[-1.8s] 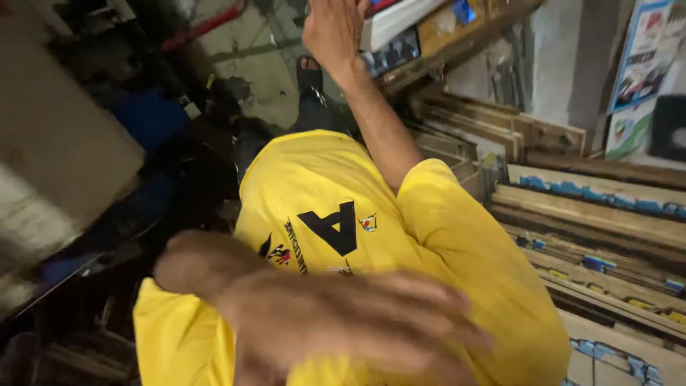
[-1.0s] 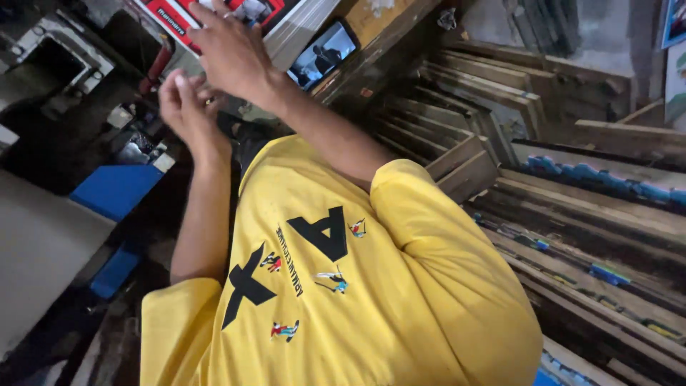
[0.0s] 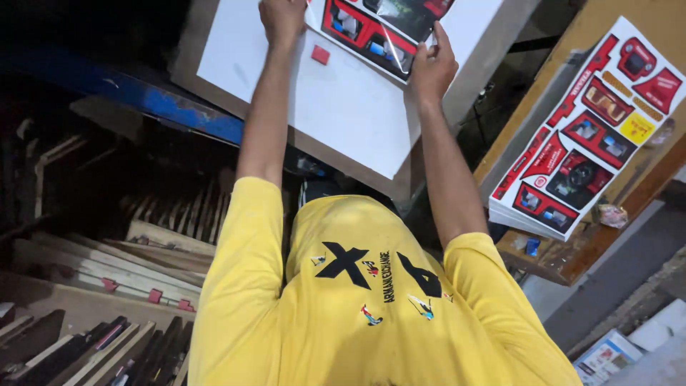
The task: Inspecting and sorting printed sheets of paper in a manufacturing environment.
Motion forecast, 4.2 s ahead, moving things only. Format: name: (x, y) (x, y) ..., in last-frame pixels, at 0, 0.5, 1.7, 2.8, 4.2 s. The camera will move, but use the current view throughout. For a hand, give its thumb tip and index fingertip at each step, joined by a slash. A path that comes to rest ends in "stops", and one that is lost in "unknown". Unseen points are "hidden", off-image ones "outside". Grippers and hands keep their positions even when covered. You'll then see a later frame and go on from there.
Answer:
red printed sticker sheet: (381, 24) outside hidden hidden hidden
red printed sticker sheet: (592, 129) (592, 129) (505, 120) outside hidden
red printed sticker sheet: hidden hidden hidden (594, 92) (529, 126)
left hand: outside/(301, 4) (278, 66)/(283, 70) (439, 87)/(438, 90) outside (474, 96)/(469, 84)
right hand: (424, 45)/(439, 22) (440, 92)/(455, 71) unknown

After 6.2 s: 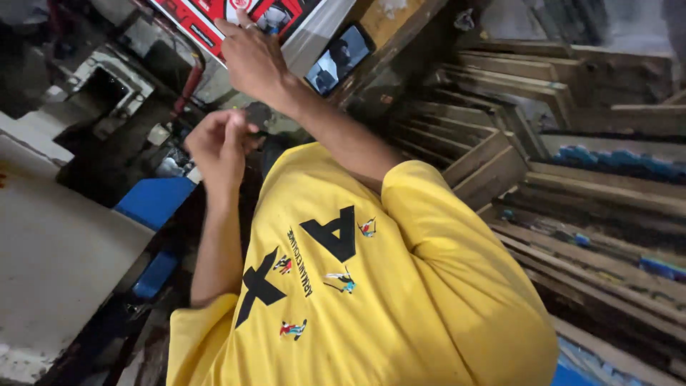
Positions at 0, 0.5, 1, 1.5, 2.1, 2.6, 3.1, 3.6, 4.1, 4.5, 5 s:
red printed sticker sheet: (236, 16) (227, 43) (116, 49) (83, 65) hidden hidden hidden hidden hidden hidden hidden
red printed sticker sheet: hidden hidden outside outside outside (267, 28) (289, 12) (89, 45) (55, 116) hidden hidden
red printed sticker sheet: hidden hidden hidden hidden hidden hidden hidden outside outside outside (240, 40)
left hand: (236, 119)/(245, 119) (174, 76)/(169, 58) (98, 117)/(112, 116) (80, 112)/(79, 126) (216, 119)/(227, 123) (242, 67)/(242, 76) (263, 49)/(264, 66) (96, 92)/(112, 93) (99, 137)/(90, 144) (144, 152)/(167, 150) (226, 78)/(228, 90)

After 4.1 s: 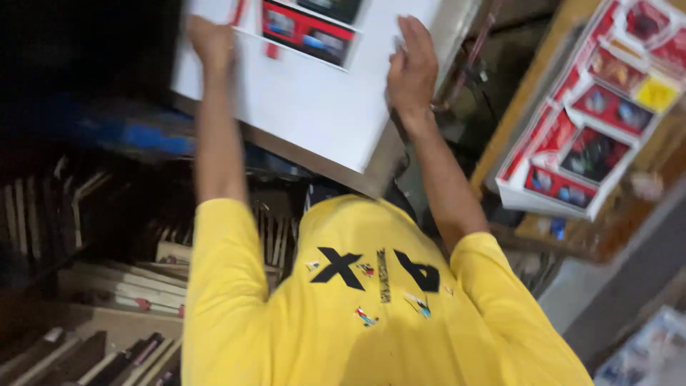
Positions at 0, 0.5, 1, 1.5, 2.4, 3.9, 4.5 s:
red printed sticker sheet: (600, 107) (600, 107) (484, 148) (496, 139) (359, 16) hidden hidden
red printed sticker sheet: hidden hidden hidden hidden (629, 113) (495, 122) outside
left hand: (223, 20)/(212, 15) (337, 118)/(343, 130) (401, 124)/(393, 131) (461, 101)/(452, 100) (250, 13)/(246, 14) (450, 85)/(450, 84) outside
right hand: (406, 48)/(407, 15) (379, 180)/(376, 164) (488, 167)/(483, 164) (471, 134)/(474, 125) (411, 67)/(439, 26) (479, 123)/(477, 129) (409, 29)/outside

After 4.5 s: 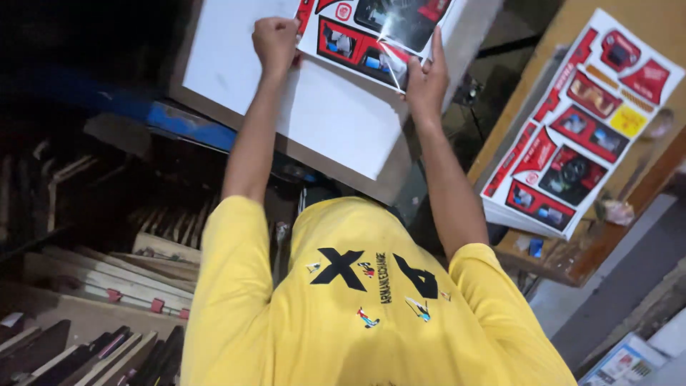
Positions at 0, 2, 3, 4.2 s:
red printed sticker sheet: (584, 127) (487, 141) outside hidden
red printed sticker sheet: hidden hidden (578, 174) (535, 165)
left hand: (294, 18)/(292, 28) (470, 114)/(463, 117) (267, 35)/(270, 36) (480, 133)/(478, 136)
right hand: (411, 61)/(440, 24) (493, 147)/(490, 137) (433, 115)/(434, 99) (515, 177)/(513, 178)

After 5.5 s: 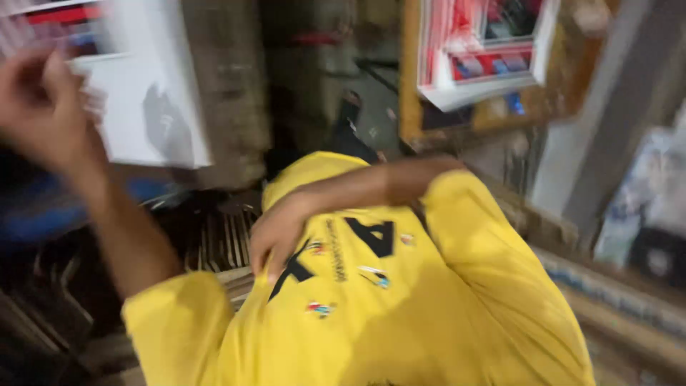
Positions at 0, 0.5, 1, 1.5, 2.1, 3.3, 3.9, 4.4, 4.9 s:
red printed sticker sheet: (491, 34) (491, 34) (397, 72) (379, 54) (174, 16) hidden hidden hidden hidden
red printed sticker sheet: hidden hidden hidden hidden outside (367, 42) (388, 42) (288, 2) (217, 55)
left hand: (75, 59)/(72, 57) (317, 111)/(318, 114) (304, 85)/(298, 89) (304, 36)/(311, 50) (125, 24)/(113, 36) (335, 58)/(329, 66) (396, 25)/(390, 12) (209, 21)/(207, 30) (324, 57)/(328, 49)
right hand: (271, 277)/(260, 270) (260, 333)/(259, 314) (275, 303)/(272, 297) (392, 44)/(399, 43) (257, 1)/outside (451, 67)/(446, 75) (419, 53)/(414, 53) outside (335, 66)/(334, 54)

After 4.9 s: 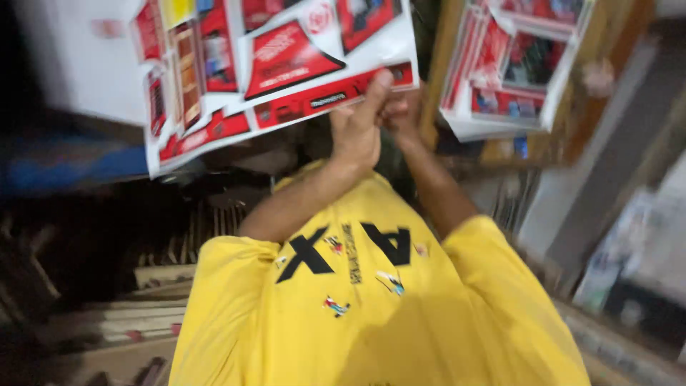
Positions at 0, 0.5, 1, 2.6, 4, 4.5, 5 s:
red printed sticker sheet: (273, 64) (393, 69) (409, 89) hidden hidden hidden hidden
red printed sticker sheet: (517, 54) (517, 54) (517, 54) (517, 54) (452, 59) (339, 4) (229, 6)
left hand: (378, 84)/(382, 78) (364, 62)/(368, 65) (357, 70)/(355, 80) (463, 202)/(480, 188) (396, 54)/(396, 54) outside/(266, 3) (240, 47)/(238, 44)
right hand: (378, 93)/(380, 82) (437, 118)/(431, 98) (458, 93)/(459, 104) (383, 130)/(380, 118) (464, 64)/(455, 48) (376, 17)/outside (406, 61)/(401, 45)

